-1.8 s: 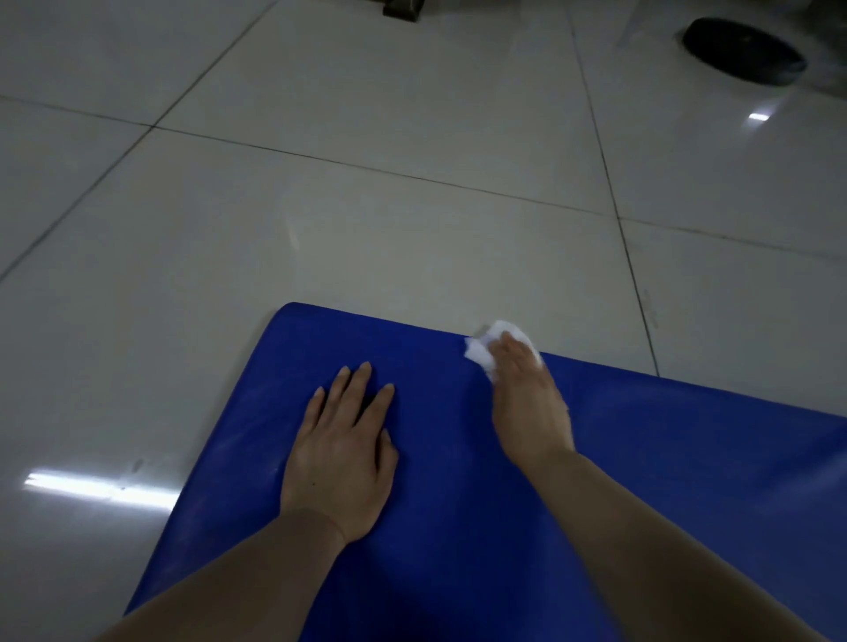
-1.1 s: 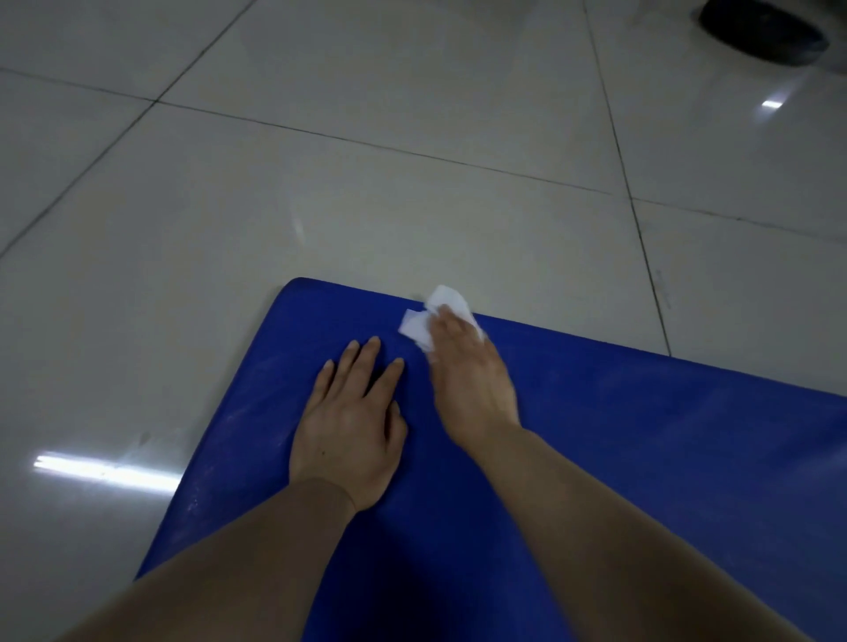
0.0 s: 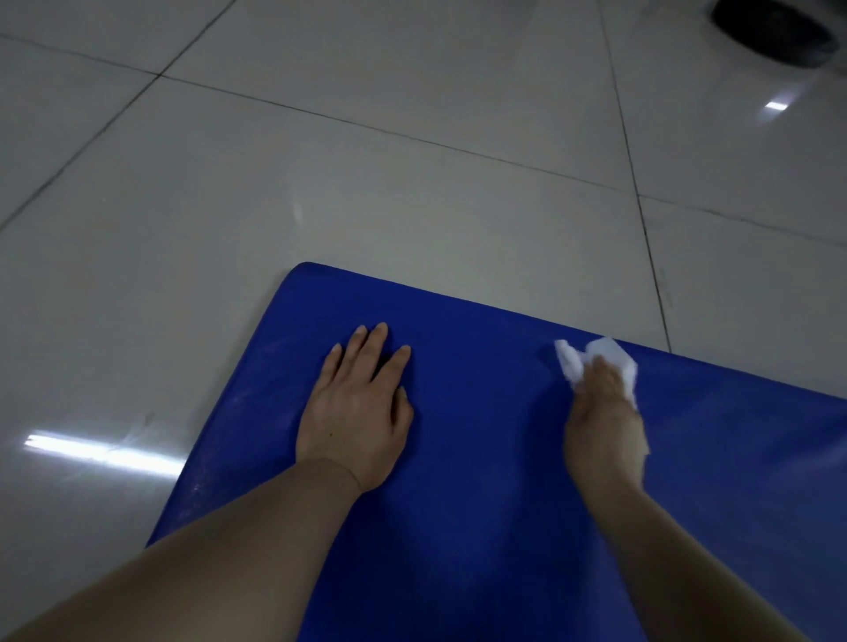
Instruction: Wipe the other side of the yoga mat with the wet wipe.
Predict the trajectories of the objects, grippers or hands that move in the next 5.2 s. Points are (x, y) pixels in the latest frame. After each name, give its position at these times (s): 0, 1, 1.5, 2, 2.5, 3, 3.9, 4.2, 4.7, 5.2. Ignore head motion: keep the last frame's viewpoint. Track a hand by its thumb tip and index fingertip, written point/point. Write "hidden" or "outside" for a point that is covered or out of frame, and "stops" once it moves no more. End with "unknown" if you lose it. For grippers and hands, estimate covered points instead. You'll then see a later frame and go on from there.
white wet wipe: (598, 363) (607, 389) (522, 367) (637, 429) (607, 457) (488, 420) (548, 402) (573, 442) (604, 508) (606, 505)
left hand: (401, 384)/(402, 337) (398, 388)/(401, 341) (397, 412)/(399, 355) (396, 410)/(396, 354) (383, 419)/(393, 403) (379, 471)/(398, 436) (383, 466)/(398, 432) (382, 468)/(397, 436) (378, 465)/(394, 431) (379, 531)/(398, 471)
right hand: (584, 398)/(585, 358) (597, 437)/(605, 383) (514, 400)/(508, 377) (630, 484)/(632, 418) (611, 522)/(603, 442) (487, 471)/(480, 410) (510, 434)/(514, 402) (552, 481)/(557, 422) (593, 569)/(596, 490) (593, 564)/(595, 483)

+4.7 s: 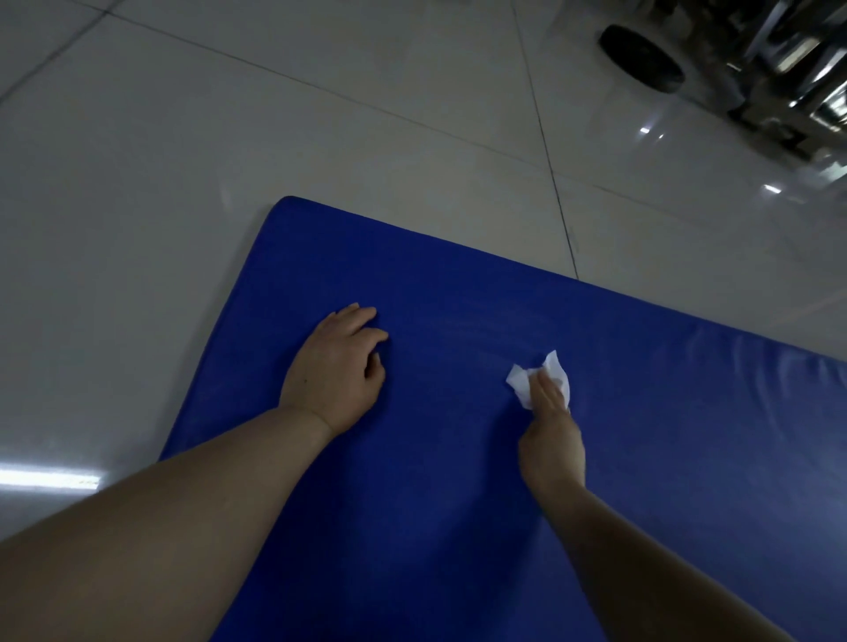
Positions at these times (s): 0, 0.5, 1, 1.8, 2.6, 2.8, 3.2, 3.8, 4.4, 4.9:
white wet wipe: (540, 379) (540, 379) (461, 353) (524, 381) (561, 423) (536, 421) (415, 421) (548, 439) (589, 477) (493, 453)
left hand: (374, 348)/(383, 326) (381, 392)/(391, 351) (378, 394)/(386, 356) (373, 388)/(385, 354) (367, 387)/(382, 354) (368, 387)/(382, 354) (356, 450)/(366, 414) (356, 457)/(365, 421) (355, 453)/(370, 417) (352, 452)/(370, 415)
right hand: (534, 421)/(533, 369) (533, 420)/(533, 366) (462, 398)/(451, 343) (524, 431)/(510, 376) (551, 450)/(520, 411) (508, 456)/(498, 409) (410, 477)/(393, 412) (535, 490)/(524, 433) (575, 499)/(580, 465) (465, 456)/(493, 413)

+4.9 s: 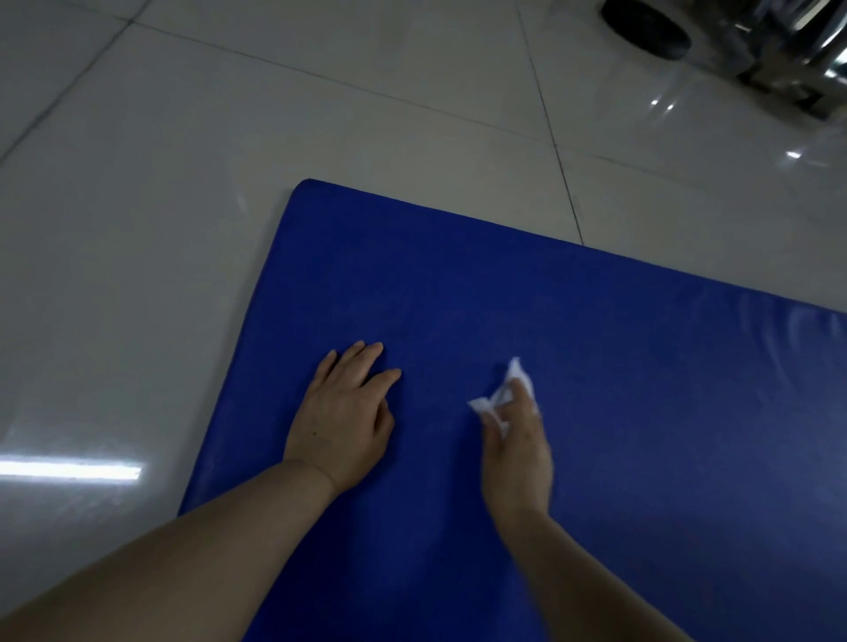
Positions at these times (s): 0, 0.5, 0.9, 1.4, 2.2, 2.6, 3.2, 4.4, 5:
white wet wipe: (504, 394) (569, 393) (458, 385) (423, 393) (491, 402) (422, 415) (436, 441) (568, 522) (572, 510)
left hand: (379, 399)/(392, 368) (380, 398)/(392, 370) (388, 396)/(391, 369) (374, 421)/(371, 388) (361, 445)/(368, 427) (335, 492)/(341, 477) (332, 492)/(339, 477) (360, 532)/(374, 497) (355, 538)/(368, 507)
right hand: (479, 399)/(503, 360) (542, 398)/(562, 373) (441, 416)/(449, 374) (410, 438)/(423, 390) (494, 450)/(477, 391) (393, 483)/(408, 417) (411, 515)/(426, 443) (559, 559)/(581, 502) (573, 589)/(565, 510)

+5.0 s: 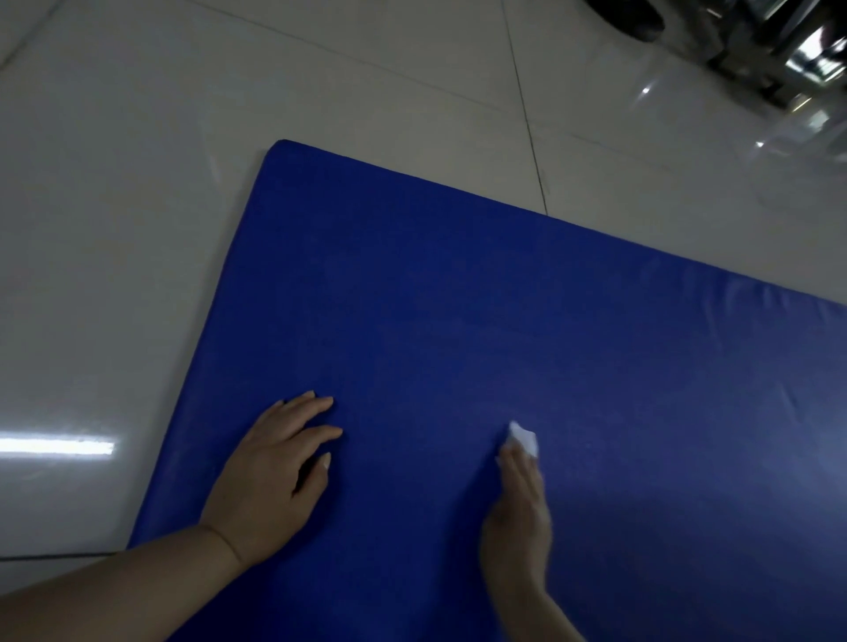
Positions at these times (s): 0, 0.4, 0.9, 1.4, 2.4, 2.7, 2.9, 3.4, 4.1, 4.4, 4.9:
white wet wipe: (521, 441) (524, 442) (376, 440) (427, 442) (360, 521) (555, 503) (430, 463) (559, 508) (473, 509) (350, 499) (497, 363)
left hand: (328, 456)/(340, 436) (328, 453)/(340, 433) (326, 452)/(339, 431) (326, 451)/(336, 431) (320, 443)/(337, 418) (322, 442)/(337, 420) (324, 443)/(337, 421) (320, 441)/(336, 417) (318, 442)/(337, 418) (317, 444)/(335, 417) (406, 423)/(428, 380)
right hand: (519, 505)/(515, 440) (526, 496)/(513, 443) (357, 546)/(355, 470) (414, 508)/(410, 454) outside/(350, 559) (541, 572)/(547, 496) (420, 539)/(418, 467) (546, 581)/(550, 508) (477, 587)/(458, 514) (365, 624)/(342, 542) (502, 416)/(490, 367)

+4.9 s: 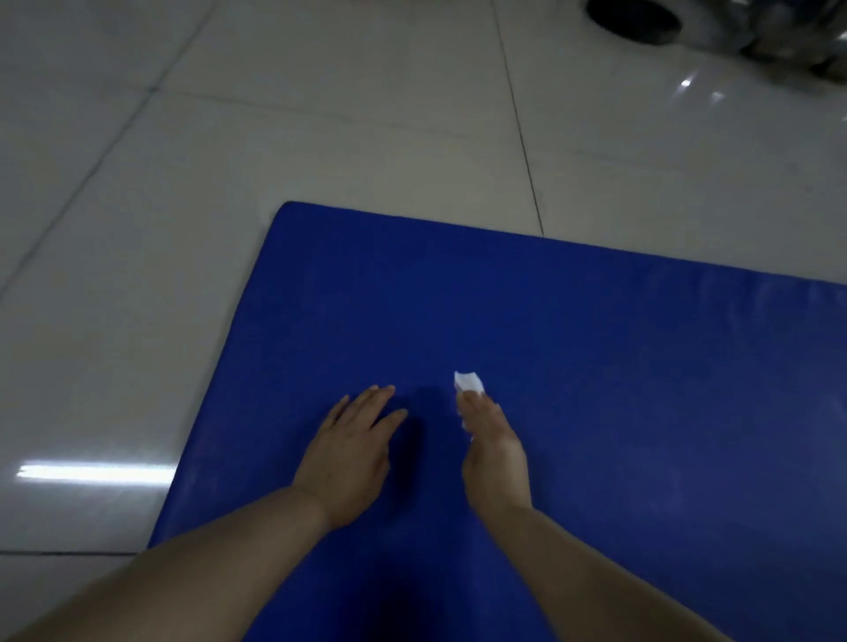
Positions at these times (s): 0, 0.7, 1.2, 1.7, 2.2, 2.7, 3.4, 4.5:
white wet wipe: (468, 385) (494, 311) (480, 319) (489, 287) (489, 228) (489, 240) (539, 247) (465, 236)
left hand: (382, 444)/(403, 404) (471, 379)/(455, 353) (439, 293)/(432, 262) (444, 306)/(435, 281) (433, 264)/(416, 250) stops
right hand: (475, 436)/(462, 389) (479, 323)/(471, 289) (471, 357)/(471, 303) (488, 315)/(482, 289) (490, 254)/(486, 221) (469, 248)/(474, 228) (519, 249)/(489, 242) (486, 245)/(466, 224)

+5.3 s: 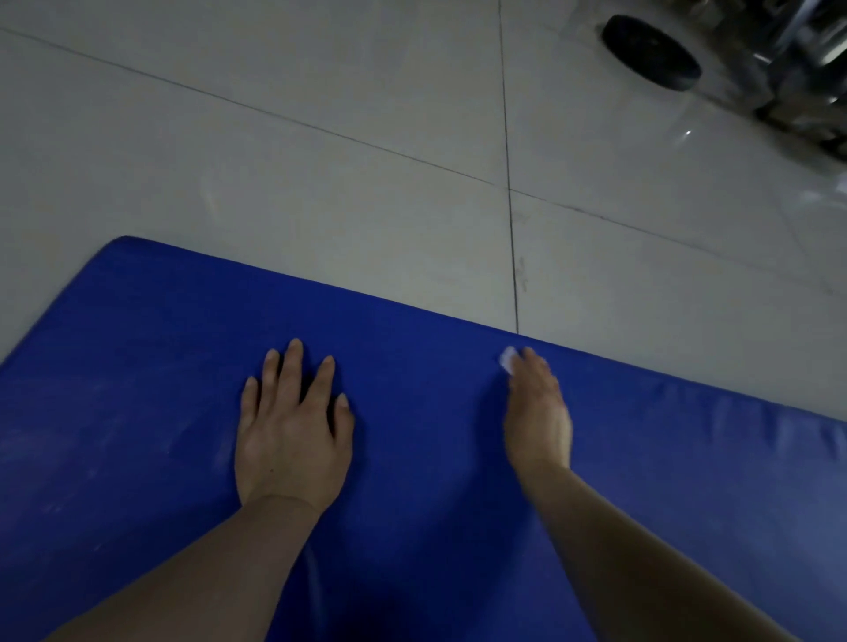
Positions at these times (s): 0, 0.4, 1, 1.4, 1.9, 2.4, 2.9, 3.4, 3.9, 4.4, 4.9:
white wet wipe: (510, 359) (349, 370) (336, 414) (614, 479) (413, 448) (548, 481) (383, 479) (395, 480) (562, 454) (564, 486) (397, 555)
left hand: (338, 397)/(321, 360) (328, 394)/(328, 352) (296, 477)/(306, 418) (301, 478)/(309, 421) (304, 474)/(308, 422) (316, 538)/(316, 473) (306, 525)/(317, 464) (303, 516)/(313, 462) (302, 522)/(307, 464) (298, 512)/(303, 454) (296, 522)/(305, 466)
right hand: (528, 387)/(525, 342) (365, 428)/(354, 358) (348, 471)/(355, 403) (602, 537)/(622, 463) (438, 513)/(428, 443) (551, 562)/(557, 475) (401, 542)/(399, 465) (384, 552)/(411, 475) (543, 509)/(567, 445) (568, 568)/(574, 474) (409, 613)/(407, 541)

